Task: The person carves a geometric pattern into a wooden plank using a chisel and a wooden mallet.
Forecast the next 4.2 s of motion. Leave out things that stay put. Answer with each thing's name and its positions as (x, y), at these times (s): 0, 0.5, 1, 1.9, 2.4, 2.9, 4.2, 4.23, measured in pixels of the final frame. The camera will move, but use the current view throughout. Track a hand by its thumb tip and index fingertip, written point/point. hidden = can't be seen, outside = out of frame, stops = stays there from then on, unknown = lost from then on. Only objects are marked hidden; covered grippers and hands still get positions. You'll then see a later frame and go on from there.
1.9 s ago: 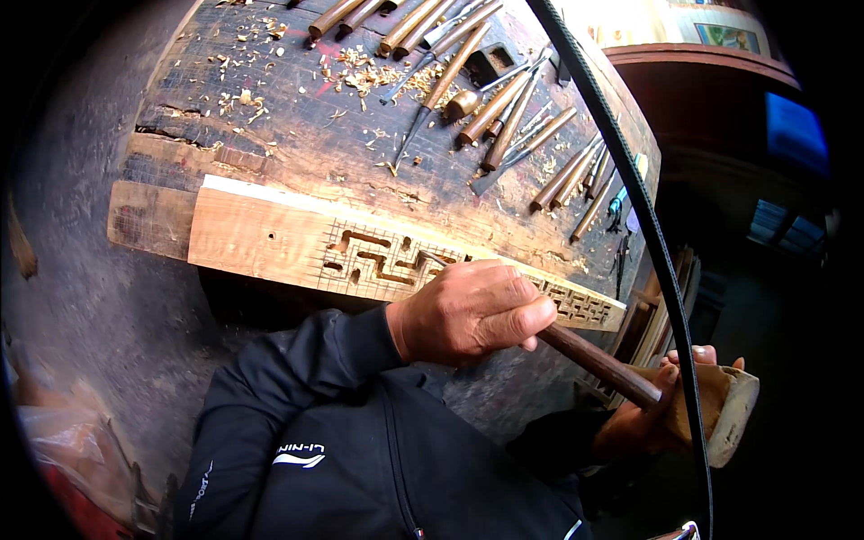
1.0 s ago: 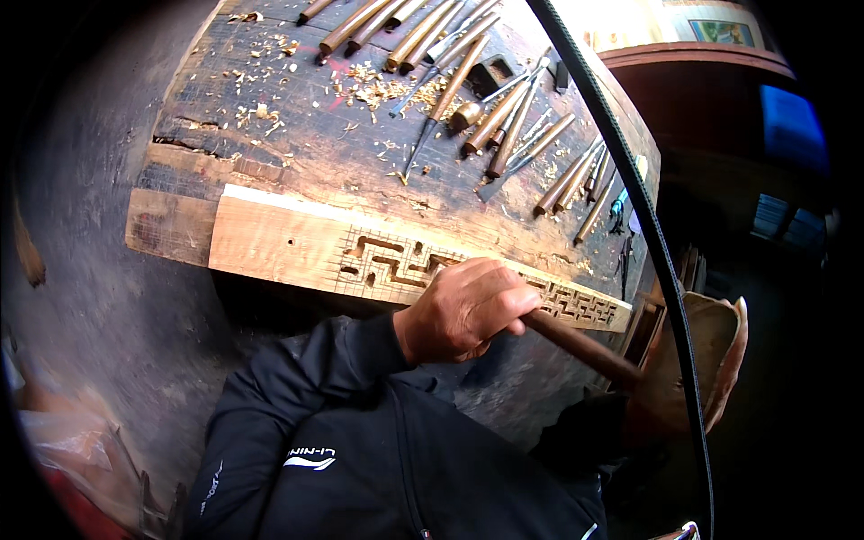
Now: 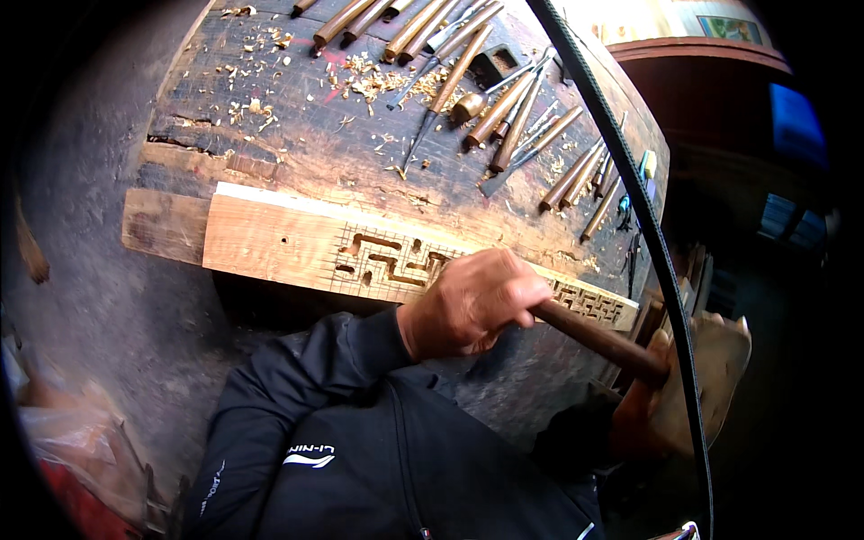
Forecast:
flat chisel with long dark wooden handle: (559, 317) (552, 361) (548, 336) (295, 177) (284, 212) (295, 213) (486, 215) (471, 219)
wooden mallet: (705, 382) (691, 405) (693, 401) (637, 305) (581, 295) (574, 284) (728, 286) (684, 288)
left hand: (537, 323)/(551, 296) (527, 342)/(559, 332) (530, 328)/(549, 306) (377, 220)/(364, 181) (384, 230)/(380, 214) (389, 233)/(386, 219) (427, 235)/(434, 229) (428, 235)/(435, 229)
right hand: (687, 341)/(740, 342) (651, 364)/(694, 366) (657, 360)/(699, 363) (587, 312)/(625, 287) (540, 307)/(573, 279) (534, 300)/(570, 269) (715, 288)/(780, 257) (698, 279)/(765, 246)

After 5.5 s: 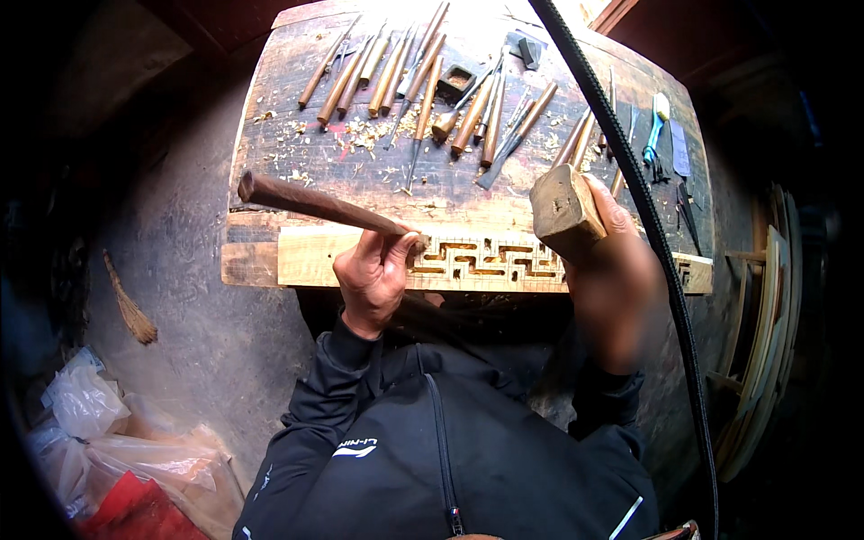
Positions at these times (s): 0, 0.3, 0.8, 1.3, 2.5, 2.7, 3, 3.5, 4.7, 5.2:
flat chisel with long dark wooden handle: (344, 212) (352, 213) (380, 207) (439, 200) (326, 241) (319, 256) (318, 249) (319, 241) (329, 211) (273, 193)
wooden mallet: (568, 213) (565, 212) (553, 195) (484, 113) (576, 198) (574, 202) (565, 198) (556, 199) (373, 61) (371, 151)
left hand: (413, 234)/(407, 226) (413, 234)/(410, 225) (419, 235)/(416, 225) (434, 232)/(428, 227) (383, 232)/(380, 227) (382, 239)/(370, 232) (387, 239)/(374, 236) (386, 238)/(375, 234) (391, 233)/(391, 219) (377, 254)/(393, 231)
right hand: (572, 240)/(589, 185) (569, 237)/(588, 182) (559, 217)/(579, 149) (537, 112)/(500, 20) (571, 216)/(604, 159) (568, 220)/(601, 165) (558, 222)/(592, 162) (556, 224)/(582, 162) (456, 90)/(473, 27) (408, 66)/(439, 46)

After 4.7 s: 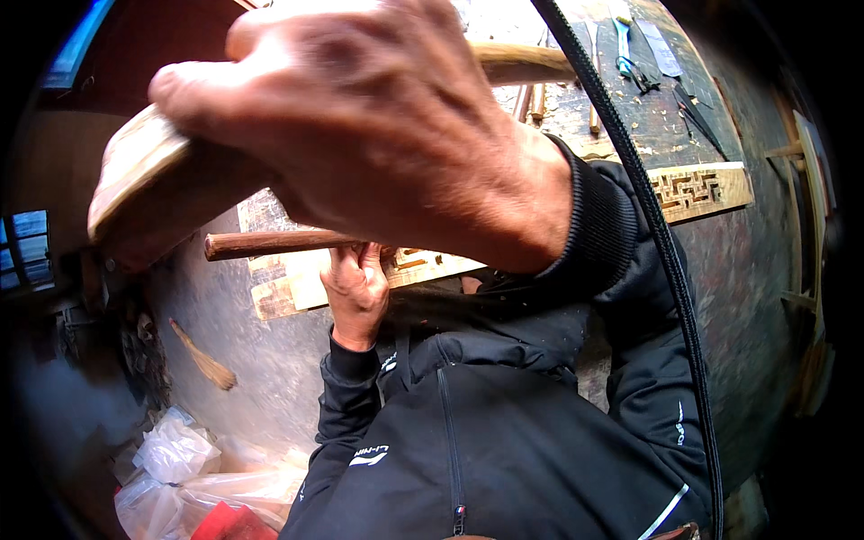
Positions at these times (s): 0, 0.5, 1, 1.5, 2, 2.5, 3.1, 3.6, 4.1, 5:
flat chisel with long dark wooden handle: (308, 240) (257, 242) (290, 224) (339, 229) (301, 247) (301, 249) (302, 249) (301, 250) hidden hidden
wooden mallet: (175, 182) (194, 233) (201, 218) (249, 171) (378, 160) (384, 164) (360, 171) (259, 195) (172, 242) (219, 221)
left hand: (370, 241)/(364, 229) (365, 262)/(369, 238) (381, 256)/(383, 230) (386, 236)/(385, 226) (368, 240)/(356, 233) (367, 242)/(357, 235) (369, 241)/(358, 233) (375, 253)/(355, 235) (395, 267)/(381, 258) (395, 275)/(368, 241)
right hand: (253, 144)/(223, 104) (194, 169)/(200, 144) (268, 178)/(251, 141) (316, 138)/(284, 99) (437, 151)/(374, 98) (440, 152)/(386, 100) (417, 151)/(368, 103) (322, 172)/(288, 118) (288, 192)/(259, 142) (312, 184)/(286, 141)

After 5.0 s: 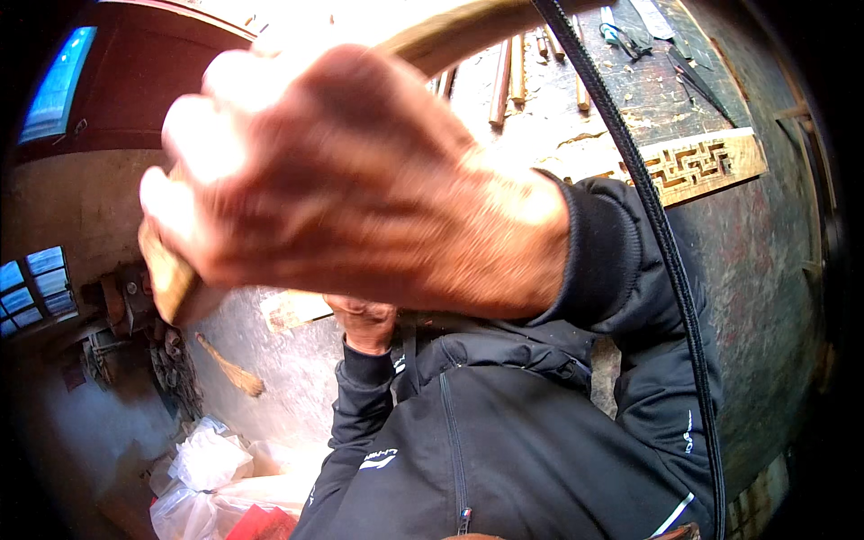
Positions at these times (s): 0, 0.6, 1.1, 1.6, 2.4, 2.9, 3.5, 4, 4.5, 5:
flat chisel with long dark wooden handle: hidden (296, 267) (296, 267) (294, 264) (295, 264) hidden hidden (293, 212) (498, 238) (478, 241)
wooden mallet: (180, 277) (369, 166) (356, 176) (276, 197) (248, 219) (179, 268) (198, 254) (539, 181) (552, 181) (556, 180)
left hand: (393, 280)/(361, 250) (358, 254)/(341, 246) (355, 253)/(343, 248) (357, 249)/(344, 242) (353, 249)/(339, 242) (379, 271)/(351, 251) (372, 258)/(355, 242) (339, 235)/(316, 210) (492, 260)/(474, 219) (478, 252)/(451, 209)
right hand: (260, 225)/(223, 194) (439, 160)/(363, 104) (415, 158)/(348, 116) (335, 161)/(283, 128) (302, 188)/(247, 147) (236, 238)/(211, 193) (271, 196)/(210, 171) (535, 210)/(541, 150) (555, 227)/(571, 168) (559, 226)/(572, 171)

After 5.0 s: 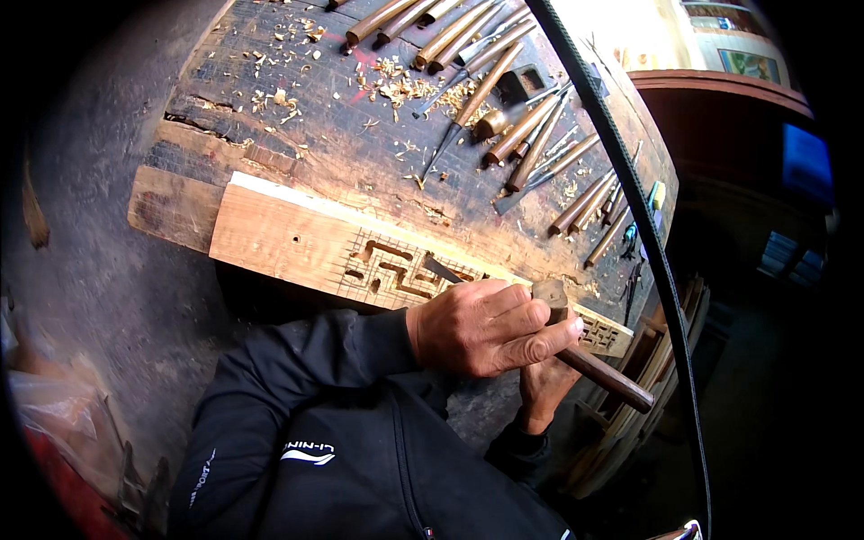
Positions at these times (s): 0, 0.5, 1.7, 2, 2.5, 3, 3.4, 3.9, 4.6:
flat chisel with long dark wooden handle: (567, 354) (582, 348) (582, 326) (579, 327) (567, 313) (572, 307) (565, 362) (546, 382) (558, 363)
wooden mallet: (549, 296) (552, 293) (692, 360) (730, 380) (761, 361) (763, 341) (751, 398) (718, 411) (720, 398)
left hand: (532, 343)/(574, 324) (535, 334)/(570, 314) (541, 322)/(580, 295) (538, 313)/(576, 295) (553, 315)/(569, 270) (551, 327)/(554, 276) (548, 361)/(562, 334) (532, 355)/(557, 347) (544, 360)/(560, 334)
right hand: (529, 325)/(563, 299) (541, 328)/(556, 313) (546, 326)/(551, 322) (671, 374)/(721, 361) (705, 322)/(761, 318) (726, 331)/(775, 333) (700, 347)/(754, 348) (670, 367)/(712, 362) (651, 367)/(725, 366)

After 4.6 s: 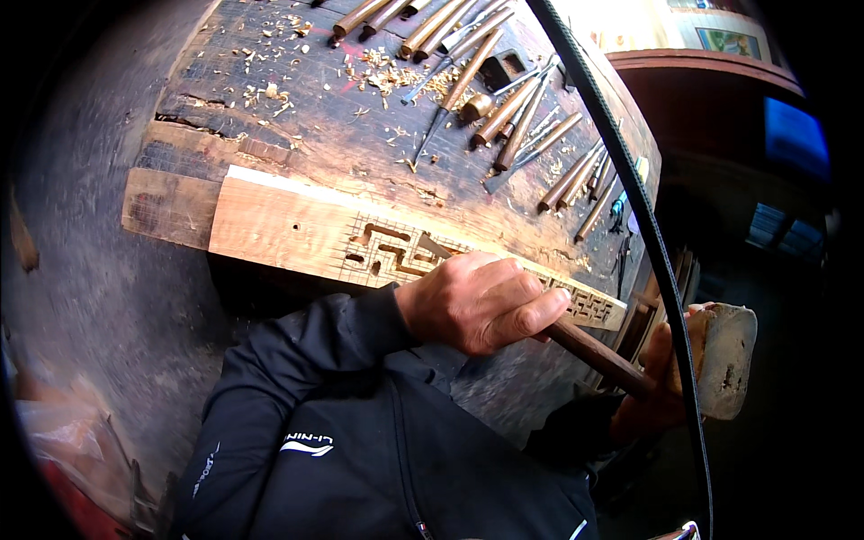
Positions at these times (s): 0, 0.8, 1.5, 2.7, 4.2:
flat chisel with long dark wooden handle: (560, 331) (577, 310) (580, 311) (569, 301) (555, 308)
wooden mallet: (720, 359) (762, 419) (766, 398) (779, 426) (607, 299)
left hand: (545, 330)/(560, 302) (557, 318)/(563, 271) (558, 311)/(569, 274) (550, 315)/(553, 268) (538, 308)/(558, 285)
right hand: (649, 333)/(721, 328) (715, 347)/(773, 338) (714, 329)/(777, 330) (751, 365)/(796, 363) (574, 308)/(607, 293)

